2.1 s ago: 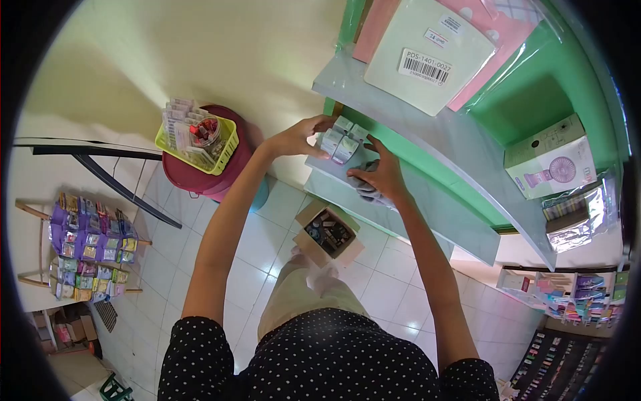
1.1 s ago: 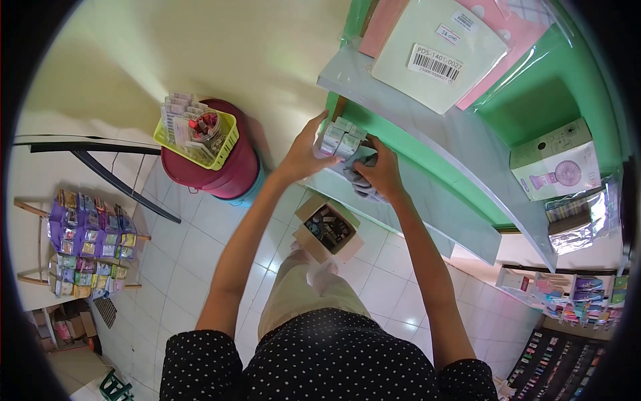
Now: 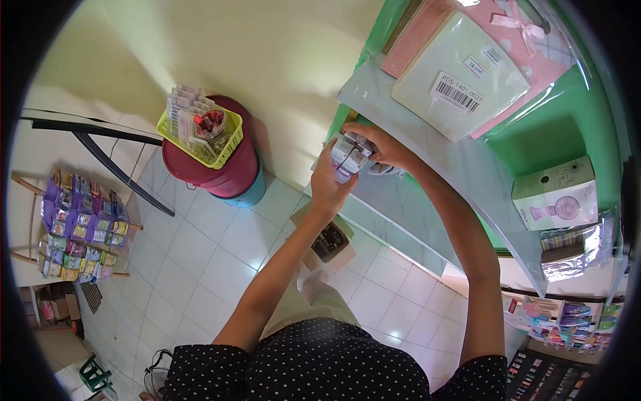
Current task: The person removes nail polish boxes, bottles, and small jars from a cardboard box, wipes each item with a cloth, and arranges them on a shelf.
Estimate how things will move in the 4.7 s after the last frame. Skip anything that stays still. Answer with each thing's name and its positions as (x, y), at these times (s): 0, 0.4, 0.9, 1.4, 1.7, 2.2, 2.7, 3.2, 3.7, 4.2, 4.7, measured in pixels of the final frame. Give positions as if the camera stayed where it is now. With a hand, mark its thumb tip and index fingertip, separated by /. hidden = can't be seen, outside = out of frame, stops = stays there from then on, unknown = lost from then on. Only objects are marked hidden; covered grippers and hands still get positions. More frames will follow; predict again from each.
grey cloth: (385, 168) (382, 170) (404, 200) (337, 303) (345, 285) (340, 268) (336, 255) (324, 287) (380, 374) (423, 359) (429, 334)
black and gold nail polish box: hidden hidden hidden hidden hidden hidden hidden (312, 314) (387, 343) (416, 335) (432, 299)
black and gold nail polish box: hidden hidden hidden hidden hidden hidden hidden (295, 291) (361, 316) (391, 334) (413, 324)
left hand: (355, 171)/(336, 141) (356, 172)/(338, 141) (357, 190)/(316, 148) (330, 296)/(328, 292) (312, 300)/(308, 296) (304, 284)/(301, 279) (303, 293)/(301, 289) (287, 289)/(309, 285) (357, 313)/(384, 309) (402, 337)/(408, 321) (413, 325)/(415, 307)
right hand: (371, 155)/(348, 127) (373, 157)/(346, 128) (396, 190)/(404, 149) (334, 283)/(334, 284) (333, 278)/(336, 276) (319, 249)/(327, 238) (329, 248)/(333, 244) (315, 313)/(306, 307) (377, 353)/(391, 346) (432, 332)/(418, 323) (440, 326)/(444, 323)

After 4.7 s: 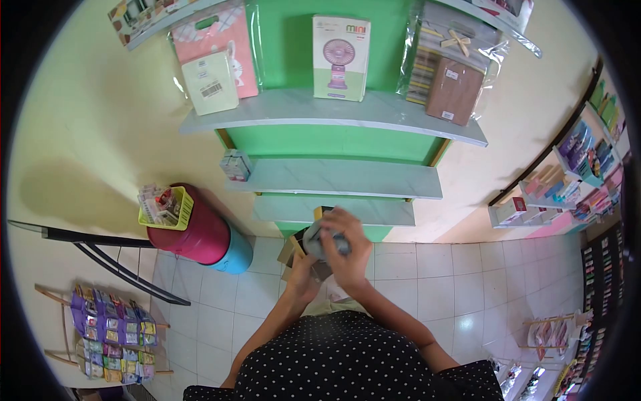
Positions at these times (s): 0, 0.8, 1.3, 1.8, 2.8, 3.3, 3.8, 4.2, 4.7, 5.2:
grey cloth: (327, 241) (392, 265) (447, 197) (443, 198) (361, 248) (344, 228) (372, 255) (406, 249) (410, 245) (451, 202)
black and gold nail polish box: (324, 215) (392, 223) (438, 170) (439, 171) (349, 204) (352, 211) (354, 218) (413, 197) (408, 208) (435, 175)
black and gold nail polish box: (325, 247) (363, 223) (404, 173) (419, 169) (338, 204) (338, 211) (339, 217) (400, 195) (385, 199) (355, 209)
left hand: (318, 245)/(321, 233) (370, 223)/(377, 220) (404, 180)/(403, 172) (416, 180)/(409, 169) (338, 204)/(357, 205) (332, 222)/(348, 212) (339, 209)/(351, 210) (416, 203)/(403, 198) (394, 194)/(389, 199) (363, 201)/(360, 207)
right hand: (333, 227)/(334, 222) (389, 237)/(389, 225) (438, 179)/(440, 166) (437, 181)/(441, 171) (351, 220)/(358, 210) (346, 226)/(346, 211) (361, 249)/(364, 234) (400, 222)/(404, 214) (407, 218)/(405, 214) (435, 183)/(437, 172)

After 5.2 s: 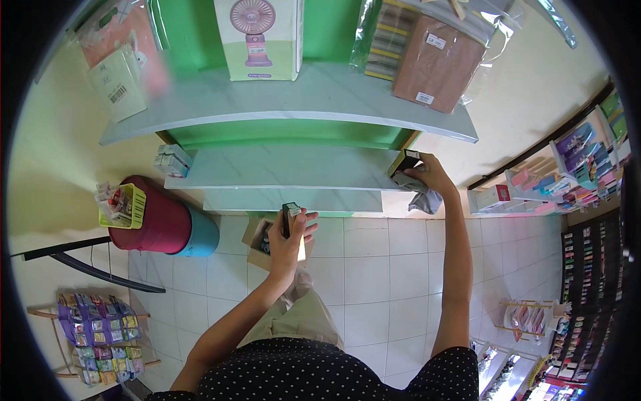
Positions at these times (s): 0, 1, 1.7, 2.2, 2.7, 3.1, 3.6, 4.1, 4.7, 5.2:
grey cloth: (424, 196) (428, 209) (313, 238) (416, 203) (409, 192) (410, 194) (407, 251) (296, 272) (303, 220) (296, 219)
black and gold nail polish box: (291, 223) (290, 235) (301, 216) (376, 150) (385, 160) stops
left hand: (302, 212)/(304, 212) (275, 213)/(302, 213) (287, 217)/(322, 217) (382, 151)/(373, 148) (390, 165)/(382, 152) (391, 168)/(378, 152) (331, 236)/(316, 211) (279, 297)/(268, 291) (276, 293)/(272, 290) (279, 295)/(277, 293)
right hand: (405, 173)/(409, 158) (428, 185)/(430, 170) (308, 226)/(317, 227) (407, 179)/(414, 157) (400, 175)/(408, 165) (400, 177)/(406, 165) (417, 229)/(422, 219) (287, 267)/(285, 263) (292, 236)/(288, 235) (290, 235)/(291, 234)

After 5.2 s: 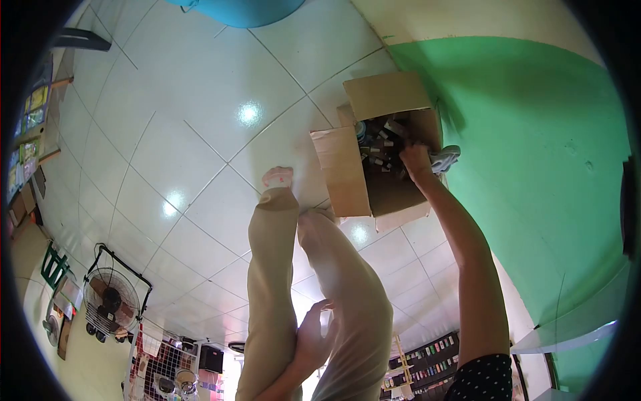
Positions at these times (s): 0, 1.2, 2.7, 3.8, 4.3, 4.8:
grey cloth: (445, 158) hidden hidden outside outside outside

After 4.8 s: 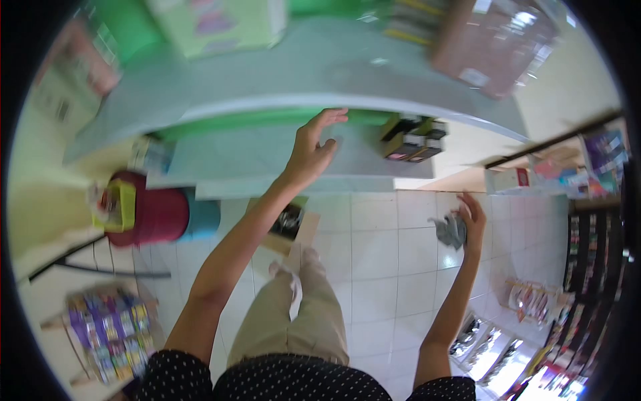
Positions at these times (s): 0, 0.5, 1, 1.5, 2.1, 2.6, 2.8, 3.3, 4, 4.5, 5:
grey cloth: (450, 231) (327, 288) (302, 231) (299, 217) (254, 268) (221, 287) (232, 282) (383, 295) (396, 298) (394, 297) (352, 296)
black and gold nail polish box: hidden hidden hidden hidden (224, 277) (192, 275) (208, 269) (346, 159) (399, 153) (395, 150) (375, 155)
left hand: (335, 146)/(345, 117) (255, 299)/(251, 288) (292, 295)/(291, 291) (290, 292)/(287, 287) (227, 267)/(243, 264) (207, 278)/(224, 265) (222, 270)/(240, 260) (345, 156)/(341, 146) (380, 149)/(381, 131) (372, 155)/(373, 132) (266, 261)/(256, 247)
right hand: (460, 206)/(463, 193) (300, 272)/(309, 276) (290, 235)/(286, 229) (290, 228)/(289, 226) (243, 274)/(241, 268) (220, 290)/(217, 277) (235, 288)/(233, 275) (386, 292)/(390, 286) (400, 295)/(402, 291) (400, 293)/(401, 289) (363, 281)/(359, 279)

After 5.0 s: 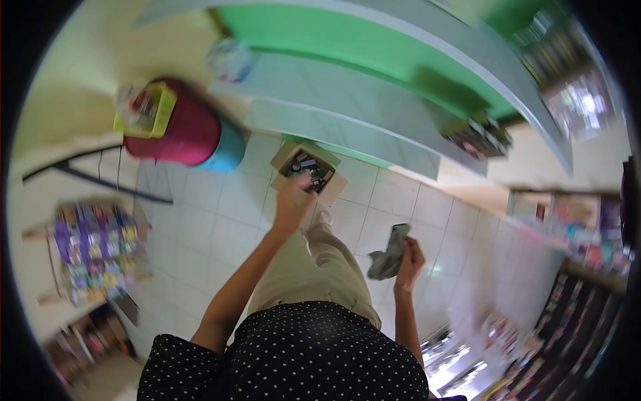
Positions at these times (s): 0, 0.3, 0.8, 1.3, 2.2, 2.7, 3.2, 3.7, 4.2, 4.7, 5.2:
grey cloth: (390, 255) (310, 228) (338, 175) (341, 178) (307, 185) (274, 192) (232, 179) (388, 183) (394, 191) (414, 189) (417, 240)
small nail polish bottle with white cap: hidden hidden hidden hidden hidden (264, 185) (317, 177) (426, 166) (410, 159) (420, 131) (432, 117)
left hand: (317, 198)/(310, 181) (305, 223)/(308, 219) (295, 235)/(294, 231) (291, 227)/(292, 225) (291, 225)/(292, 223) (254, 191)/(261, 189) (243, 188)/(238, 173) (404, 152)/(415, 142) (388, 176)/(408, 150) (413, 141)/(420, 127) (426, 125)/(431, 112)
right hand: (405, 242)/(400, 240) (315, 216)/(310, 214) (324, 184)/(325, 179) (324, 181)/(326, 172) (302, 173)/(305, 169) (267, 187)/(266, 185) (236, 181)/(241, 176) (416, 168)/(419, 171) (421, 166)/(417, 169) (439, 182)/(430, 187) (440, 233)/(430, 239)

